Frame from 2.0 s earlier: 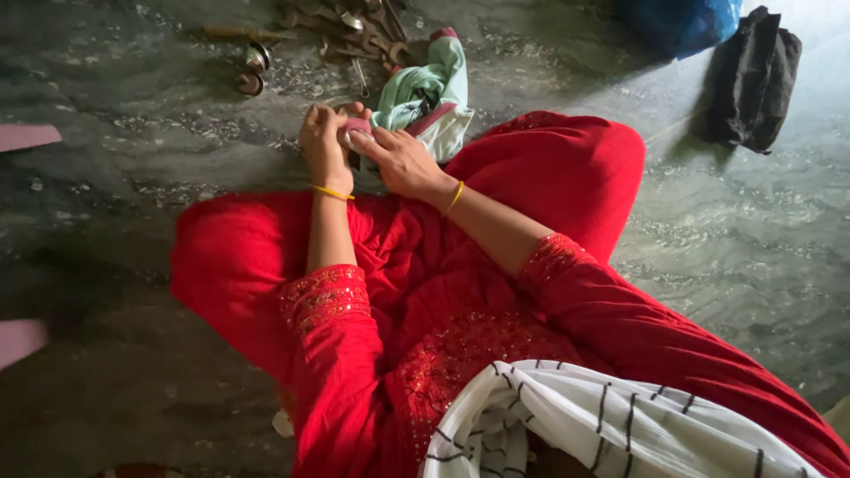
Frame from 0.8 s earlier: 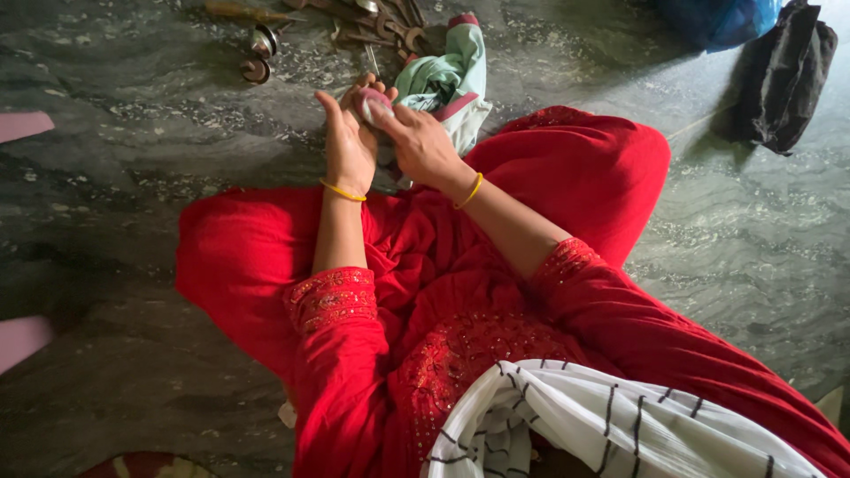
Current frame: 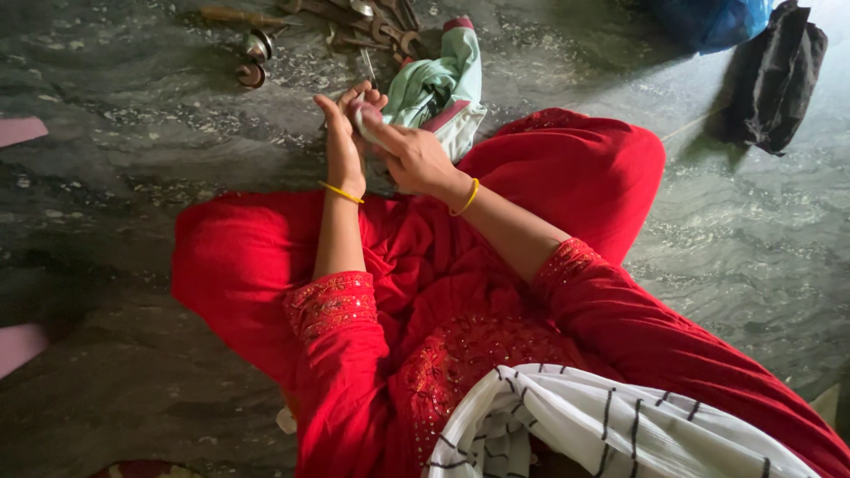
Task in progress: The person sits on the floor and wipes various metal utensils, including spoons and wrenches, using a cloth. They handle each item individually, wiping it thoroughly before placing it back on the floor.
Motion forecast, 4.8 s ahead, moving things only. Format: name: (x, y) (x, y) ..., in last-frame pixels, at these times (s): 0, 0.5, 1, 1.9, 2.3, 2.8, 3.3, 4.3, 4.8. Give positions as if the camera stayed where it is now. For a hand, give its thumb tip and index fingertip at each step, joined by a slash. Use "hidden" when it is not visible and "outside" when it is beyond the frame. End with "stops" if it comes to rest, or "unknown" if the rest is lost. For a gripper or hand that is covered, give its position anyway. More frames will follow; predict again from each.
small flat metal plate with holes: (353, 112) (350, 109) (347, 106) (342, 104) (339, 105) (356, 110) (343, 115) (339, 137) (339, 137)
left hand: (316, 98)/(367, 86) (330, 100)/(366, 88) (303, 98)/(360, 85) (287, 97)/(352, 81) (284, 101)/(351, 81) (298, 94)/(369, 90) (334, 95)/(388, 86) outside outside
right hand: (384, 155)/(365, 114) (382, 141)/(375, 102) (389, 158)/(369, 114) (376, 165)/(361, 126) (380, 162)/(360, 127) (379, 163)/(359, 124) (381, 139)/(384, 95) (376, 129)/(378, 109) (374, 131)/(371, 107)

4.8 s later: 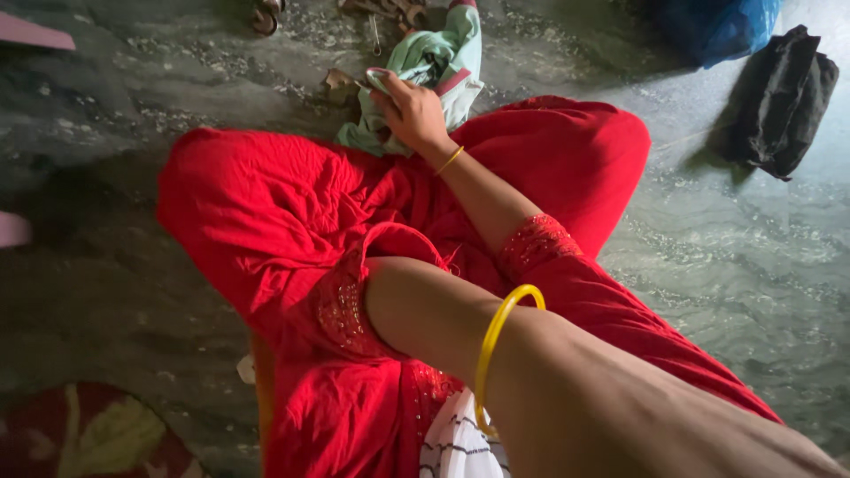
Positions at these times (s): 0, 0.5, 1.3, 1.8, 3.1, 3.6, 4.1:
mint green cloth with maroon trim: (432, 72) (428, 66) (470, 76) (455, 115) (433, 111) (436, 117) (443, 109)
small flat metal plate with holes: (339, 86) (339, 86) hidden hidden outside outside outside
left hand: (704, 466)/outside outside (494, 277)/(496, 238) (445, 67)/(433, 33) (357, 8)/outside (369, 17)/(368, 9) outside
right hand: (379, 98)/(379, 73) (378, 99)/(381, 74) (403, 52)/(420, 47) (416, 52)/(409, 25) (404, 50)/outside (409, 45)/outside outside

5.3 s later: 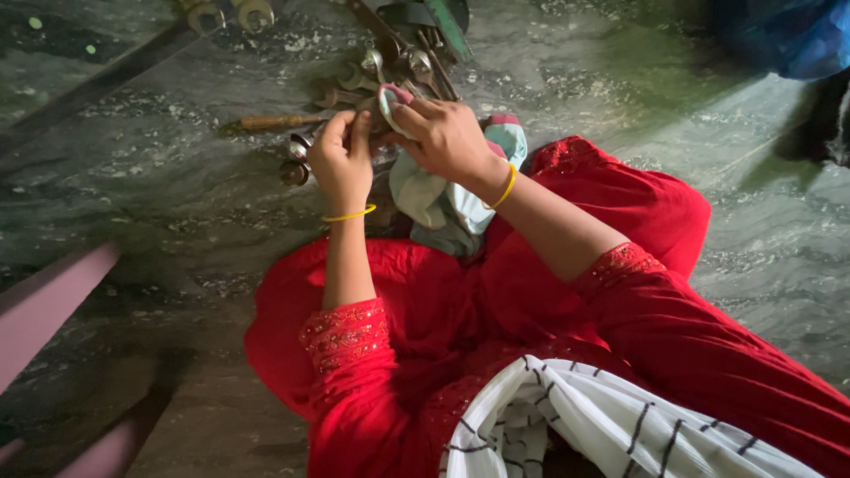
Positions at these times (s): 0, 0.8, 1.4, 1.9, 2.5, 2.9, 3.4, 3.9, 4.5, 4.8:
small flat metal plate with holes: (375, 119) (366, 126) (372, 126) (376, 114) (380, 117) (375, 127) (378, 122) (381, 117) (390, 125) (363, 102)
left hand: (366, 112)/(365, 120) (379, 122)/(366, 113) (374, 129)/(369, 129) (374, 130)/(368, 124) (377, 125)/(366, 120) (381, 124)/(375, 117) (374, 128)/(368, 142) (385, 118)/(370, 145) (394, 130)/(391, 123) (359, 114)/(354, 108)
right hand: (390, 142)/(389, 105) (413, 128)/(387, 106) (417, 128)/(385, 104) (409, 132)/(384, 99) (427, 125)/(403, 82) (416, 139)/(381, 103) (412, 140)/(379, 112) (408, 117)/(401, 81) (406, 111)/(394, 90) (405, 125)/(395, 103)

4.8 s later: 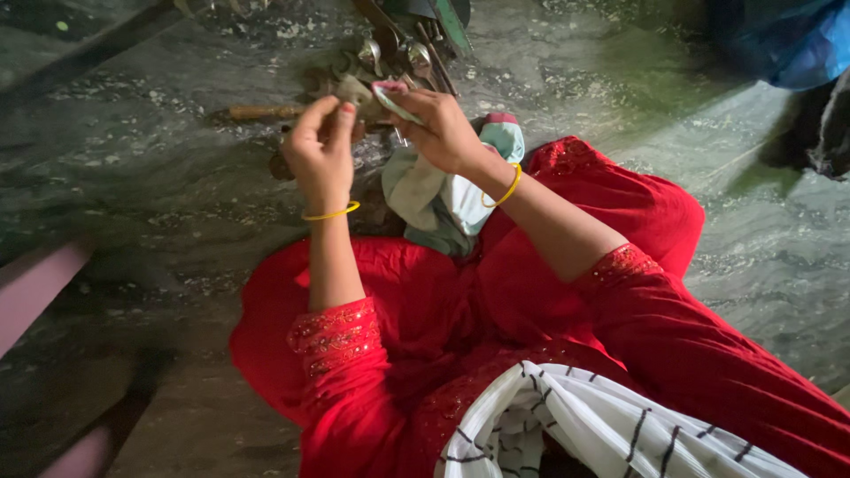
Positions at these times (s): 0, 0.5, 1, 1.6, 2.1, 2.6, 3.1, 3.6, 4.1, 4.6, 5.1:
mint green cloth with maroon trim: (444, 183) (443, 185) (442, 187) (438, 198) (440, 194) (440, 203) (440, 197) (439, 205) (440, 207) (436, 207) (441, 214)
small flat metal plate with holes: (353, 94) (375, 102) (357, 94) (361, 86) (363, 107) (348, 95) (351, 120) (341, 134) (314, 131) (323, 136) (337, 138)
left hand: (348, 107)/(343, 101) (367, 111)/(358, 103) (350, 105)/(341, 101) (357, 115)/(347, 89) (365, 120)/(360, 99) (342, 118)/(335, 99) (348, 111)/(352, 95) (287, 109)/(348, 85) (257, 104)/(311, 64) (266, 107)/(350, 100) (266, 113)/(363, 93)
right hand: (395, 120)/(386, 97) (398, 116)/(388, 89) (397, 119)/(388, 85) (400, 136)/(379, 94) (397, 132)/(378, 87) (397, 135)/(390, 84) (384, 141)/(386, 113) (395, 167)/(353, 146) (394, 172)/(352, 155) (385, 170)/(353, 143) (385, 179)/(356, 148)

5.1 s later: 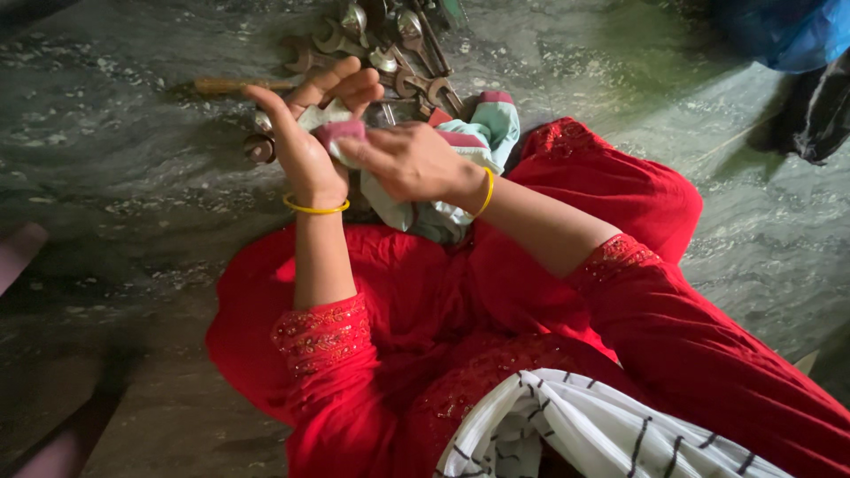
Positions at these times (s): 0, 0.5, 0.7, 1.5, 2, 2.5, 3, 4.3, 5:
mint green cloth with maroon trim: (436, 199) (476, 153) (471, 151) (456, 144) (455, 147) (451, 149) (443, 155) (447, 155) (455, 145)
small flat metal plate with holes: (323, 119) (303, 124) (296, 119) (261, 96) (235, 104) (253, 105) (275, 118) (266, 106) (265, 114)
left hand: (243, 92)/(350, 69) (241, 93)/(342, 83) (221, 77)/(326, 73) (181, 55)/(286, 46) (129, 66)/(251, 39) (179, 74)/(276, 53) (212, 123)/(263, 48) (192, 84)/(316, 61) (200, 67)/(312, 70)
right hand: (376, 162)/(344, 129) (371, 171)/(338, 139) (357, 160)/(319, 128) (339, 153)/(298, 124) (339, 154)/(303, 120) (332, 156)/(303, 115) (322, 169)/(298, 124) (335, 166)/(294, 122) (338, 146)/(303, 114)

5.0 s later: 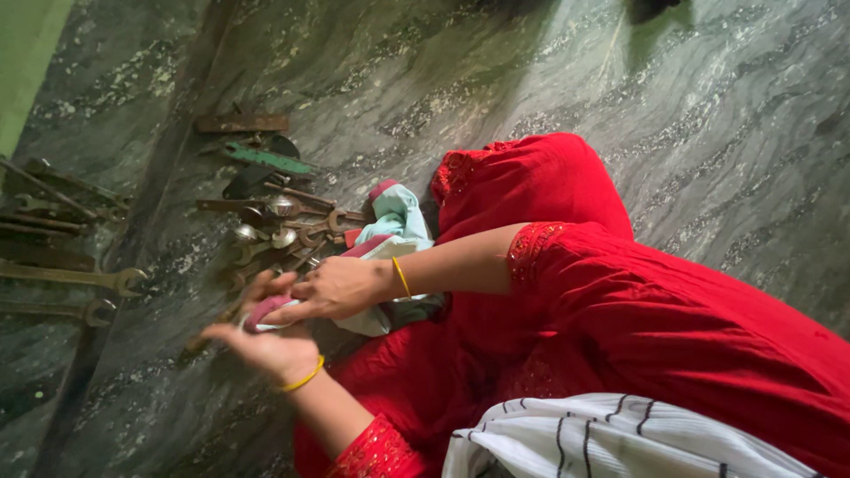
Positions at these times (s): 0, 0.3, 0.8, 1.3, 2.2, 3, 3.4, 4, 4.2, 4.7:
mint green cloth with maroon trim: (388, 246) (392, 242) (389, 255) (385, 295) (385, 293) (396, 293) (392, 283) (395, 261) (399, 257) (379, 301)
small flat metal plate with holes: (252, 331) (252, 333) (282, 309) (288, 294) (299, 266) (181, 328) hidden hidden hidden hidden
wooden-handled screwdriver: (210, 332) (210, 332) (210, 332) (210, 332) (210, 332) (210, 332) (210, 332) (210, 332) (217, 345) (184, 333)
left hand: (202, 337)/(266, 284) (198, 343)/(249, 277) (237, 322)/(277, 276) (277, 301)/(287, 284) (318, 296)/(299, 279) (199, 330)/(180, 340) (190, 337)/(171, 329) (277, 328)/(264, 311) (279, 324)/(270, 315) (298, 295)/(309, 290)
right hand: (313, 310)/(262, 319) (324, 306)/(273, 305) (342, 332)/(299, 318) (326, 311)/(293, 275) (339, 305)/(302, 296) (351, 310)/(342, 310) (357, 329)/(346, 337) (396, 356)/(389, 356) (388, 355)/(380, 352) (327, 280)/(296, 276)

